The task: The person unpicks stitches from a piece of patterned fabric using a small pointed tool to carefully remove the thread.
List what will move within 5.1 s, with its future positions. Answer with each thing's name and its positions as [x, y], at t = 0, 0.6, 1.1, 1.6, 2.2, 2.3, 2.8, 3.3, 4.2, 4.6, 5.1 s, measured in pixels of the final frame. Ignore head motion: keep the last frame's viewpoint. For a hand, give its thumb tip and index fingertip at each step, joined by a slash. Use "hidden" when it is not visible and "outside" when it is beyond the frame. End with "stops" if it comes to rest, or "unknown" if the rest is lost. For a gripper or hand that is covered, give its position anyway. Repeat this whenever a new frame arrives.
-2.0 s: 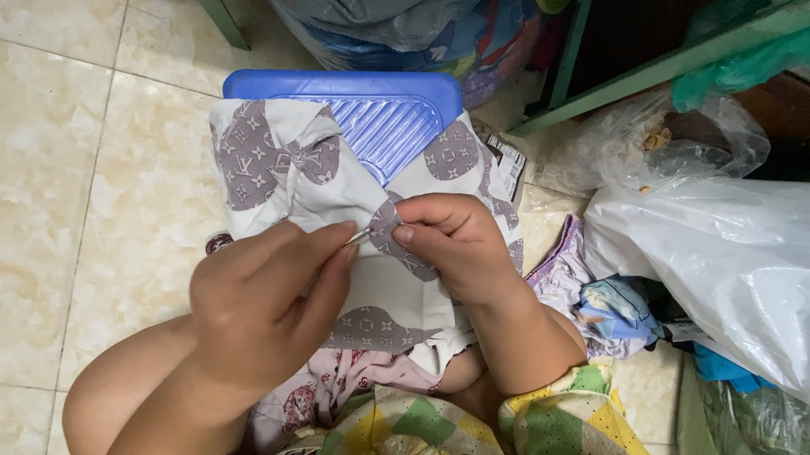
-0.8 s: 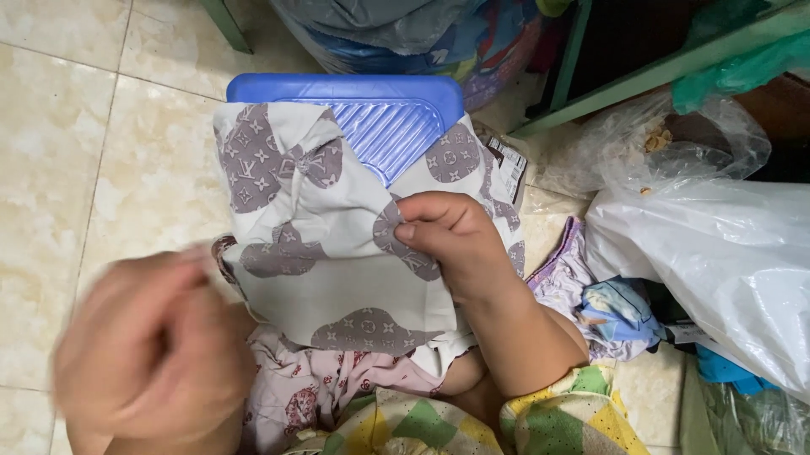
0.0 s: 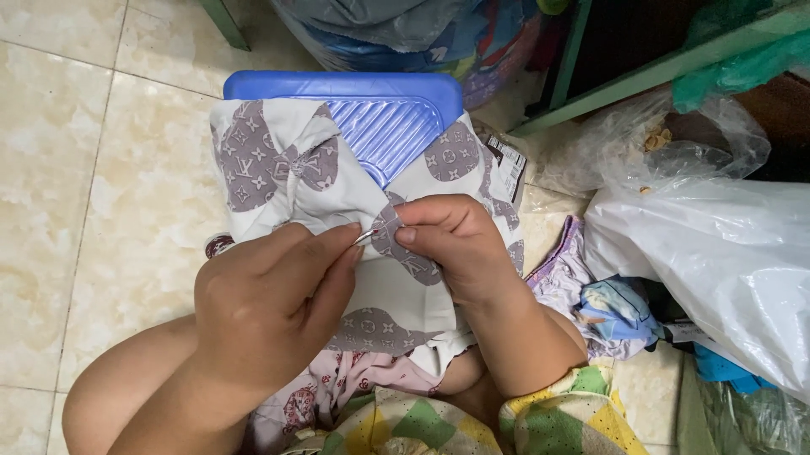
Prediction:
seam ripper with cream handle: [357, 241] [356, 241] [353, 241] [356, 238] [324, 244] [329, 243] [355, 238] stops
left hand: [346, 251]/[353, 228] [346, 250]/[352, 230] [343, 250]/[349, 228] [344, 249]/[351, 227] [313, 257]/[314, 227] [228, 271]/[204, 250] [346, 249]/[352, 226] [347, 246]/[351, 227] [348, 252]/[354, 229] [344, 248]/[351, 226] [277, 254]/[281, 228]

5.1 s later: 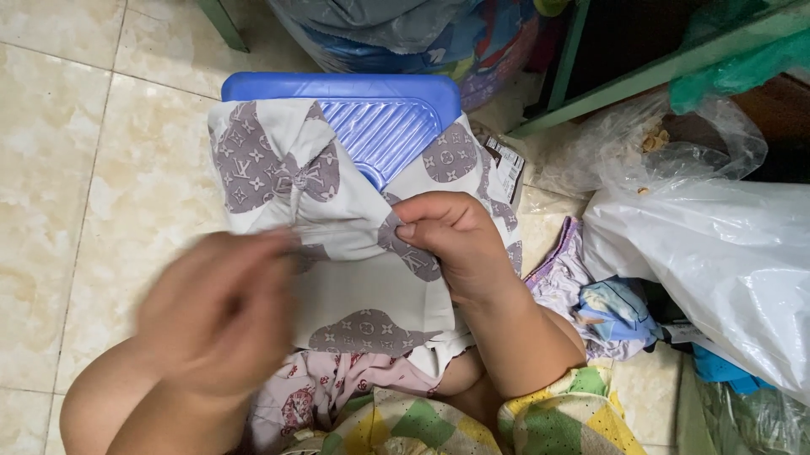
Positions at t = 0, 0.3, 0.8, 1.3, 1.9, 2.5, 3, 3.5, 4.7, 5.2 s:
left hand: [279, 256]/[283, 230] [315, 257]/[316, 223] [347, 243]/[353, 224] [345, 240]/[352, 223] [344, 243]/[350, 227] [284, 239]/[283, 216] [338, 251]/[344, 228] [342, 247]/[349, 228] stops

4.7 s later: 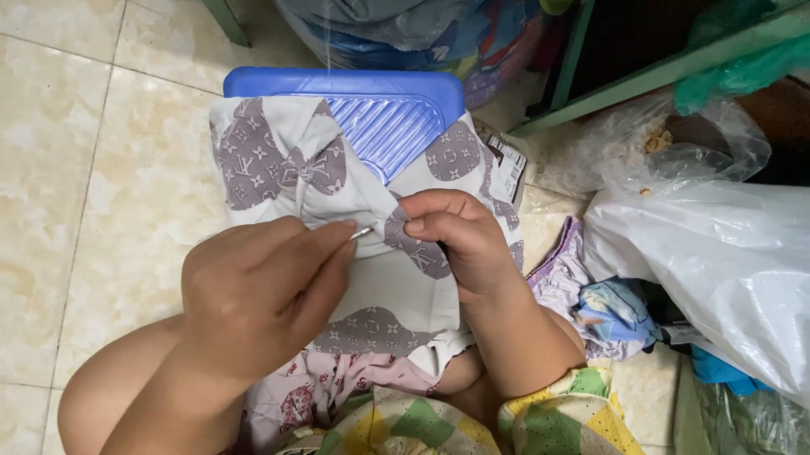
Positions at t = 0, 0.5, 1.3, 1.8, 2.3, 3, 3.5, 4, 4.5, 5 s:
seam ripper with cream handle: [352, 236] [353, 233] [337, 220] [269, 206] [260, 215] [358, 242] stops
left hand: [340, 247]/[349, 228] [343, 244]/[349, 225] [331, 228]/[333, 211] [317, 215]/[314, 175] [305, 205]/[305, 211] [341, 259]/[354, 231] [346, 256]/[355, 231] [344, 254]/[357, 229] [349, 251]/[358, 229] [177, 235]/[181, 224]
right hand: [421, 233]/[401, 212] [419, 232]/[399, 215] [417, 235]/[399, 216] [421, 232]/[400, 219] [384, 236]/[377, 231] [401, 235]/[390, 227] [398, 237]/[386, 229] [405, 229]/[395, 216] [399, 231]/[391, 224] [402, 229]/[391, 218]

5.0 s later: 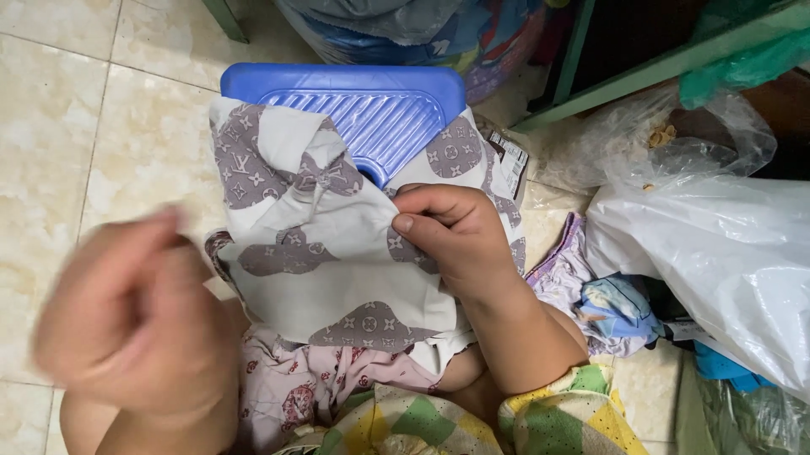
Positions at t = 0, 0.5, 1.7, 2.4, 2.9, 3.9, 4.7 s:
left hand: [171, 233]/[174, 222] [344, 250]/[356, 225] [339, 252]/[351, 224] [305, 252]/[315, 218] [339, 248]/[352, 222] [252, 243]/[247, 210] [344, 242]/[353, 222]

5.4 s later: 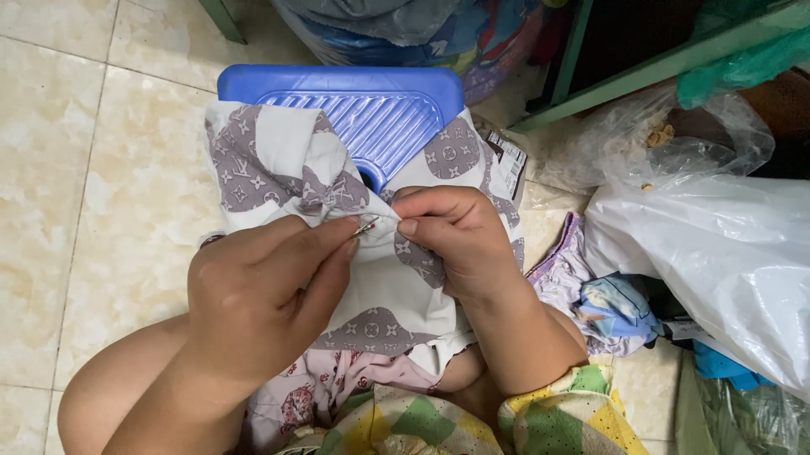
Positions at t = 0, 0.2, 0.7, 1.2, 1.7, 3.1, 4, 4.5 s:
seam ripper with cream handle: [354, 233] [357, 234] [352, 229] [354, 233] [361, 233] [290, 233] [296, 249] [349, 250]
left hand: [341, 246]/[350, 224] [342, 248]/[352, 225] [344, 238]/[351, 215] [339, 249]/[349, 224] [348, 247]/[358, 219] [338, 239]/[316, 176] [322, 241]/[317, 203] [335, 267]/[347, 237]
right hand: [408, 231]/[394, 213] [406, 230]/[395, 214] [402, 232]/[389, 220] [406, 230]/[395, 213] [403, 233]/[392, 218] [401, 233]/[395, 231] [394, 242]/[389, 233] [396, 244]/[387, 231]

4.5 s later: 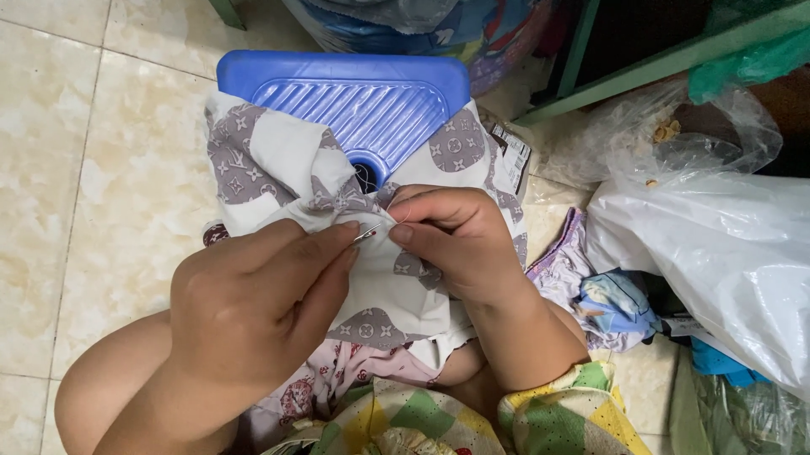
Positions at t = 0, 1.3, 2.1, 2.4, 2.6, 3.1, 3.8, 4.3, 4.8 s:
seam ripper with cream handle: [353, 243] [360, 237] [371, 238] [367, 233] [368, 234] [272, 221] [295, 223] [356, 248] [353, 244]
left hand: [338, 260]/[351, 230] [346, 253]/[356, 224] [361, 242]/[370, 220] [359, 238]/[364, 219] [357, 240]/[362, 222] [299, 212]/[288, 177] [332, 224]/[329, 224] [345, 264]/[355, 237] [340, 261]/[349, 235]
right hand: [399, 238]/[390, 224] [397, 238]/[388, 228] [397, 239]/[393, 228] [396, 245]/[396, 238] [393, 248]/[395, 244] [374, 241]/[369, 236] [380, 254]/[380, 247] [395, 239]/[389, 224] [396, 238]/[390, 224]

